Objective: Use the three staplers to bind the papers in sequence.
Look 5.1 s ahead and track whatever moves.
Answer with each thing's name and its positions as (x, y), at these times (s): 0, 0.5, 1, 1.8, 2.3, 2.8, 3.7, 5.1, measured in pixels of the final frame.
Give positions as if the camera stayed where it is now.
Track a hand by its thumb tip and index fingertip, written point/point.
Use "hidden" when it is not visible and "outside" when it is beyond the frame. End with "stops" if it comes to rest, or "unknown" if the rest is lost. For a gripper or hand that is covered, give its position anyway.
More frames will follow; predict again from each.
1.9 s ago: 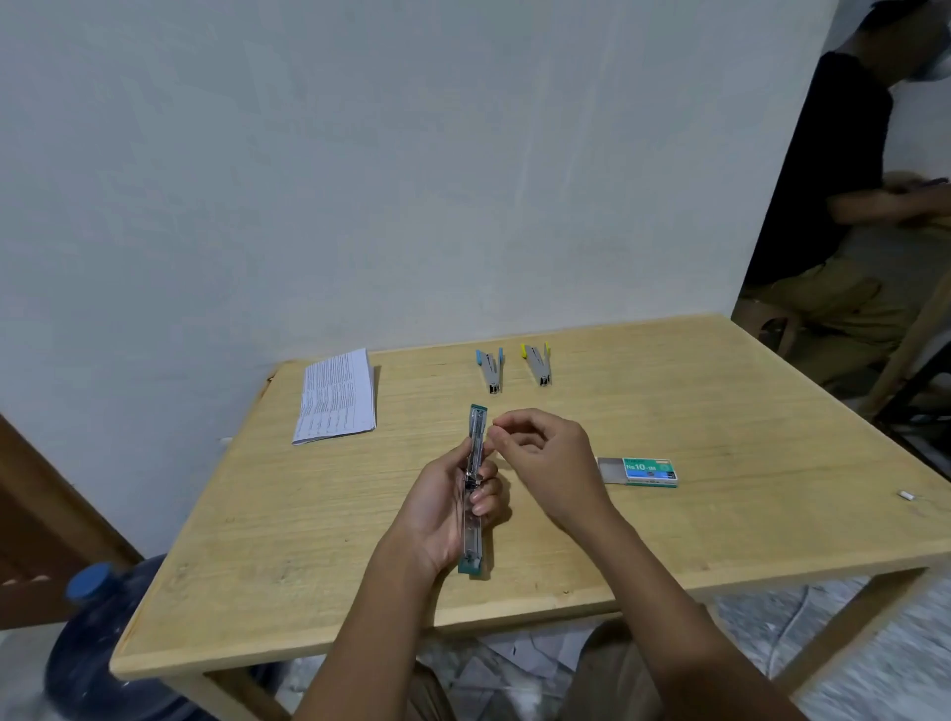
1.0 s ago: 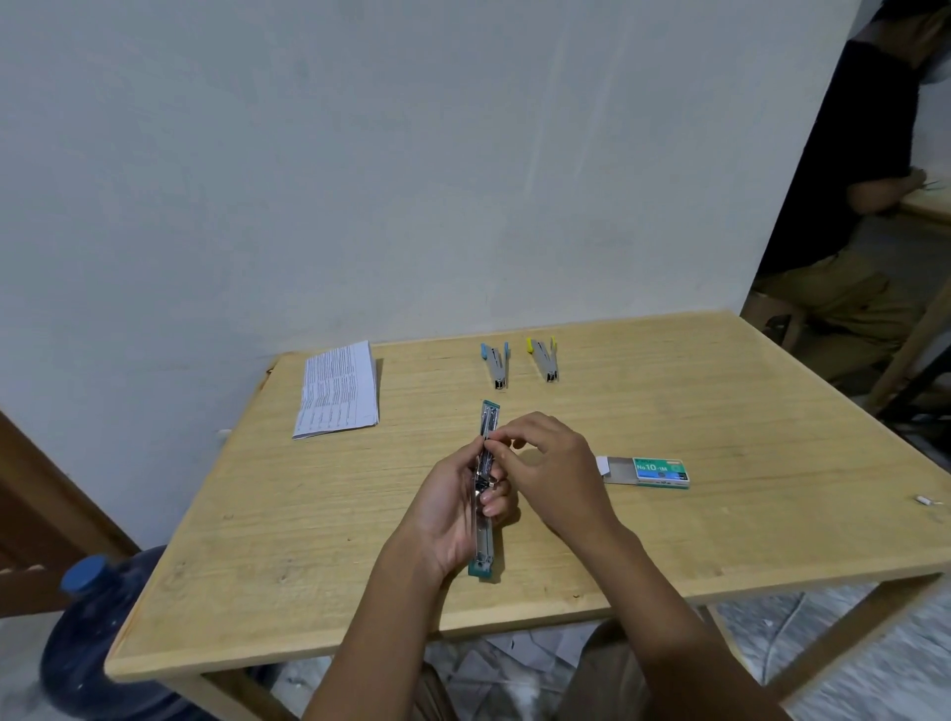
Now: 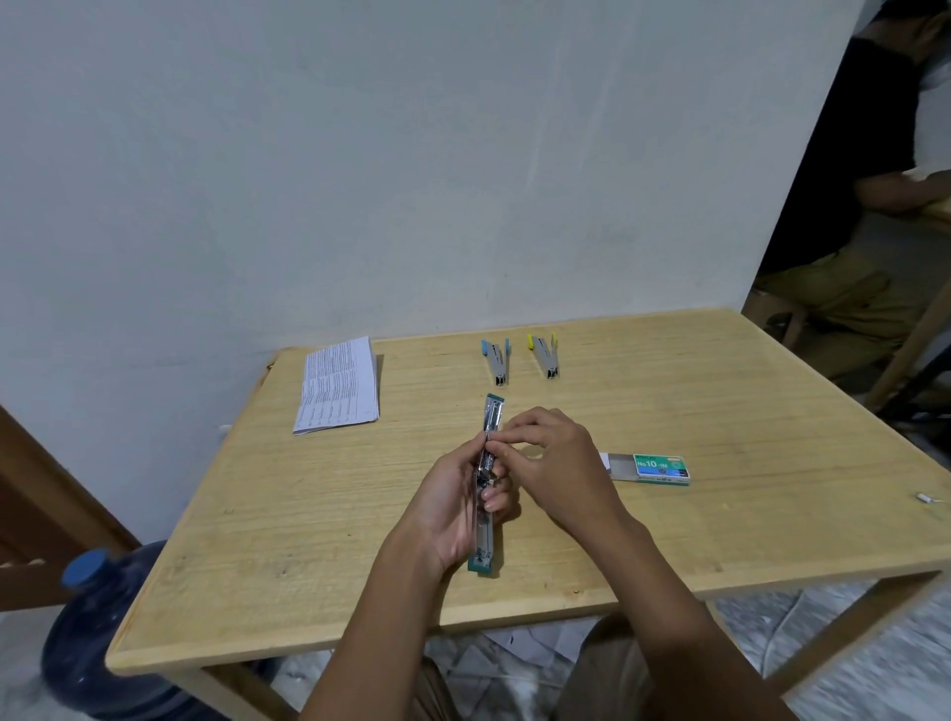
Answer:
green and silver stapler: (486, 482) (484, 480) (485, 481) (483, 482) (481, 480) (481, 481) (481, 482) (511, 435)
left hand: (495, 433)/(511, 450) (497, 437)/(508, 453) (497, 440)/(510, 455) (491, 438)/(499, 465) (484, 436)/(505, 442) (486, 432)/(516, 456) (483, 436)/(504, 441) (506, 434)/(550, 438)
right hand: (491, 445)/(489, 434) (490, 438)/(484, 434) (490, 439)/(489, 433) (493, 412)/(498, 405) (489, 476)/(487, 461) (485, 436)/(481, 432) (481, 459)/(480, 451) (515, 380)/(492, 401)

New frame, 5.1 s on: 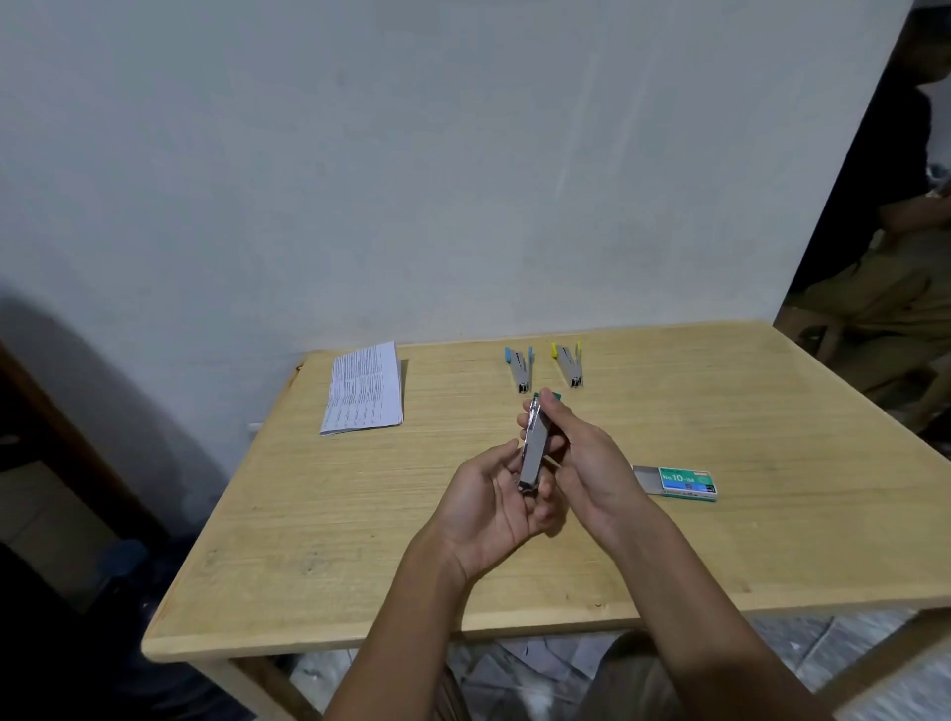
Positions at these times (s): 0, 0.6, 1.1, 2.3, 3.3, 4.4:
green and silver stapler: (535, 443) (533, 411) (519, 408) (546, 374) (537, 413) (507, 460)
folded printed paper: (364, 389) (364, 389) (362, 385) (460, 416) (451, 397) (435, 391)
left hand: (529, 442)/(573, 448) (366, 376)/(352, 382) (374, 397)/(332, 398) (428, 383)/(454, 402) (470, 418)/(475, 416) (468, 414)/(468, 416)
right hand: (540, 389)/(516, 408) (509, 353)/(503, 376) (496, 359)/(488, 383) (499, 380)/(509, 360) (493, 408)/(494, 411) (483, 416)/(478, 447)

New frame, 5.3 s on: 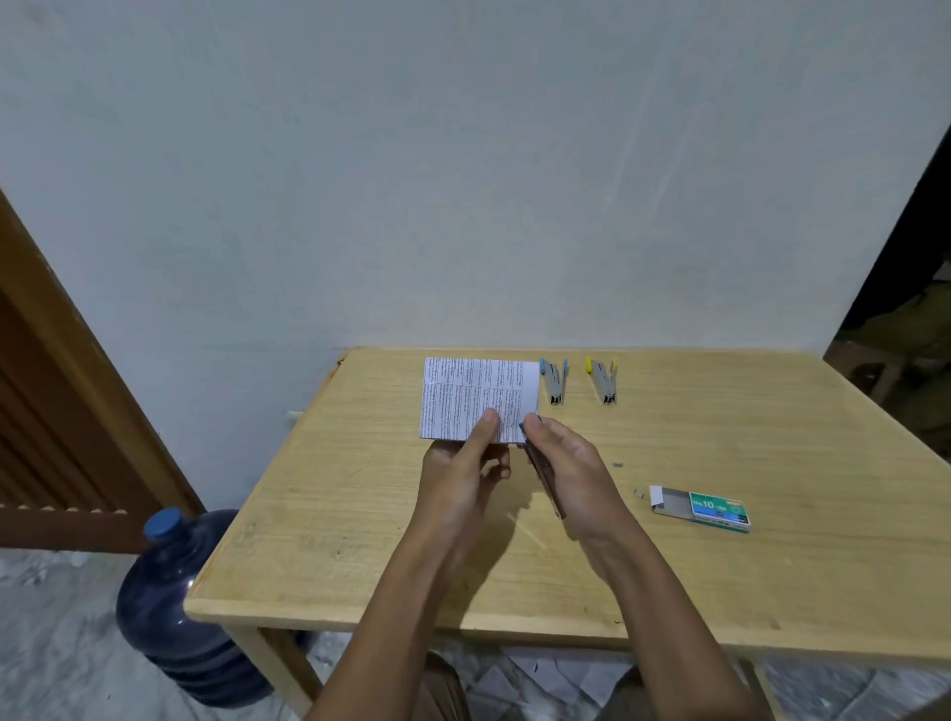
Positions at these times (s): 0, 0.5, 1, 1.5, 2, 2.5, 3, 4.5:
green and silver stapler: (542, 468) (545, 469) (567, 419) (548, 404) (508, 402) (501, 385) (504, 379) (533, 375)
folded printed paper: (480, 400) (487, 395) (487, 412) (435, 403) (410, 404) (405, 395) (404, 396) (427, 415)
left hand: (499, 416)/(504, 410) (504, 411)/(517, 407) (503, 423)/(509, 427) (416, 397)/(413, 392) (421, 419)/(415, 428) (422, 419)/(422, 411) (420, 419)/(421, 409) (676, 518)/(662, 497)
right hand: (526, 417)/(498, 420) (527, 413)/(505, 417) (532, 404)/(535, 421) (520, 404)/(535, 417) (515, 406)/(518, 410) (511, 406)/(509, 406) (512, 403)/(508, 402) (715, 515)/(710, 487)

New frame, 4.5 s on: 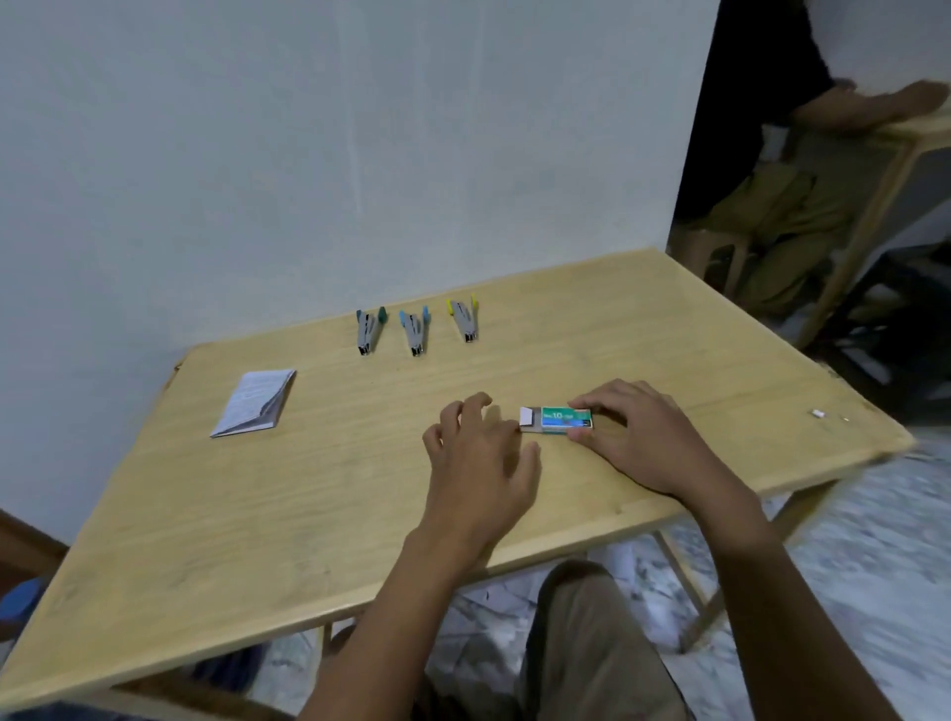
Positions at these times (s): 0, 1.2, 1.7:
green and blue staple box: (560, 419) (567, 421) (576, 454)
left hand: (532, 439)/(522, 422) (517, 444)/(524, 417) (526, 487)/(541, 473)
right hand: (570, 425)/(566, 400) (557, 425)/(549, 389) (549, 468)/(552, 433)

